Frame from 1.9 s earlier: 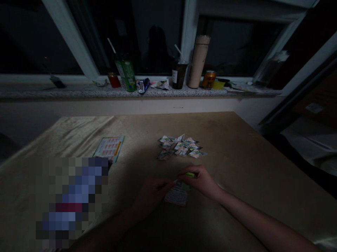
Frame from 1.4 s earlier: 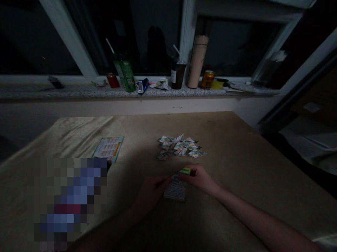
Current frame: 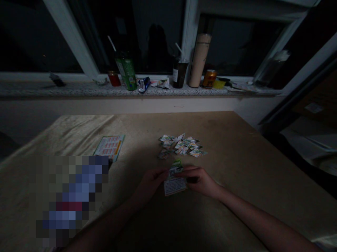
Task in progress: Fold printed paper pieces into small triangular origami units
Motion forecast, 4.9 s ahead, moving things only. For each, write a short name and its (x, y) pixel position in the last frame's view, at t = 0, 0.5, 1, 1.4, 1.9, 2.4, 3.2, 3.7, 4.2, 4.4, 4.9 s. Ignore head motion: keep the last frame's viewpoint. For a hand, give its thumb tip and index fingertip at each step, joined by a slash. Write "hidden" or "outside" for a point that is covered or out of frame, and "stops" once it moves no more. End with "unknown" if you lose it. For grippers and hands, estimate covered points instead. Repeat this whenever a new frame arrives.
white and green printed paper: (175, 179) (177, 173) (176, 173) (175, 171) (176, 170) (178, 167) (178, 168) (177, 167) (175, 171) (176, 171) (179, 173)
left hand: (169, 173)/(174, 172) (174, 182)/(178, 178) (176, 185)/(176, 187) (175, 181)/(173, 193) (175, 181)/(173, 187) (170, 170)/(174, 182) (172, 172)/(174, 184) (171, 174)/(170, 187) (174, 178)/(173, 189) (174, 179)/(172, 192) (177, 181)/(178, 193)
right hand: (184, 184)/(174, 177) (180, 175)/(180, 178) (181, 172)/(181, 174) (181, 171)/(181, 173) (181, 172)/(181, 172) (183, 169)/(183, 169) (181, 171)/(184, 172) (181, 171)/(183, 171) (180, 173)/(183, 168) (179, 176)/(182, 167) (178, 181)/(174, 186)

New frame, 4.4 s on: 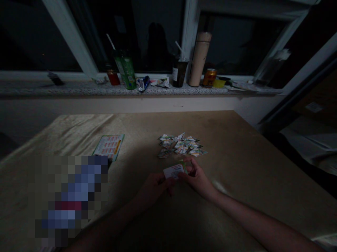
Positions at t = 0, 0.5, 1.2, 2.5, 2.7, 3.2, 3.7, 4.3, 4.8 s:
white and green printed paper: (175, 171) (178, 173) (177, 174) (176, 170) (176, 170) (178, 172) (179, 171) (178, 176) (179, 178)
left hand: (174, 179)/(172, 192) (177, 180)/(177, 192) (176, 182)/(176, 193) (173, 176)/(177, 182) (172, 177)/(177, 184) (172, 178)/(178, 184) (174, 180)/(176, 184) (174, 182)/(172, 190) (174, 183)/(172, 193)
right hand: (179, 176)/(181, 166) (177, 180)/(174, 186) (178, 176)/(177, 188) (181, 173)/(190, 184) (181, 173)/(189, 184) (176, 183)/(174, 176) (178, 178)/(178, 183) (182, 179)/(177, 169) (185, 178)/(178, 176)

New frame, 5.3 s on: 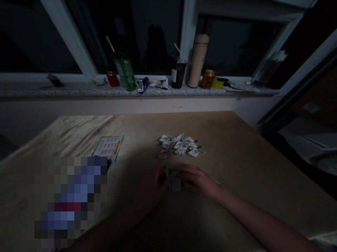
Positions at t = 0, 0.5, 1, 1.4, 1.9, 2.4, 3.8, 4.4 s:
white and green printed paper: (174, 180) (174, 174) (177, 174) (175, 172) stops
left hand: (168, 178)/(167, 167) (167, 188)/(175, 183) (173, 209)/(180, 182) (174, 212)/(177, 178) (173, 211)/(179, 180) (174, 212)/(179, 179) (172, 210)/(179, 181) (175, 217)/(180, 181)
right hand: (183, 182)/(175, 181) (187, 180)/(179, 176) (188, 187)/(183, 181) (179, 174)/(184, 173) (179, 170)/(184, 172) (180, 170)/(181, 171) (179, 169)/(180, 170) (182, 179)/(177, 172)

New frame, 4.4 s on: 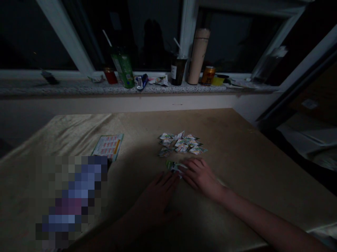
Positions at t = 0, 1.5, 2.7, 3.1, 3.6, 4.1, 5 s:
left hand: (178, 213)/(182, 179) (179, 214)/(183, 180) (179, 217)/(183, 180) (179, 217)/(182, 178) (178, 216)/(182, 181) (176, 206)/(175, 173) (177, 214)/(183, 180)
right hand: (184, 176)/(179, 169) (190, 188)/(184, 177) (189, 192)/(182, 177) (189, 190)/(179, 177) (189, 191)/(181, 177) (190, 190)/(182, 177) (186, 173)/(177, 163)

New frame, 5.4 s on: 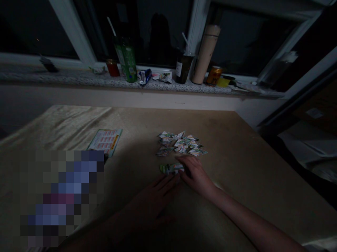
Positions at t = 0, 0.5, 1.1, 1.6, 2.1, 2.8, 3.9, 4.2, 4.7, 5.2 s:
white and green printed paper: (173, 169) (173, 170) (174, 173) (175, 173) (175, 173) (174, 175) (175, 176) stops
left hand: (173, 219)/(183, 185) (172, 217)/(182, 185) (165, 176)/(166, 163) (171, 175)/(172, 164) (173, 178)/(173, 164) (171, 182)/(174, 167) (164, 173)/(169, 169) (162, 175)/(170, 169) (164, 177)/(174, 169) (163, 183)/(177, 176)
right hand: (182, 171)/(176, 159) (182, 172)/(175, 161) (183, 174)/(176, 161) (182, 175)/(175, 163) (182, 176)/(176, 166) (182, 176)/(176, 166) (182, 177)/(177, 168) (181, 178)/(178, 169) (182, 179)/(177, 173) (181, 179)/(175, 176)

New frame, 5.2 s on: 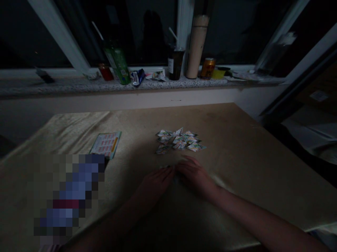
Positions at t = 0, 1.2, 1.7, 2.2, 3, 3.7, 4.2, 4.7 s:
left hand: (163, 181)/(176, 173) (182, 214)/(178, 181) (183, 218)/(180, 181) (184, 220)/(181, 182) unknown
right hand: (180, 175)/(174, 173) (181, 183)/(175, 181) (185, 192)/(179, 172) (188, 187)/(183, 171) (186, 185)/(181, 172) (183, 190)/(176, 172) (183, 193)/(176, 173) (183, 193)/(175, 174)

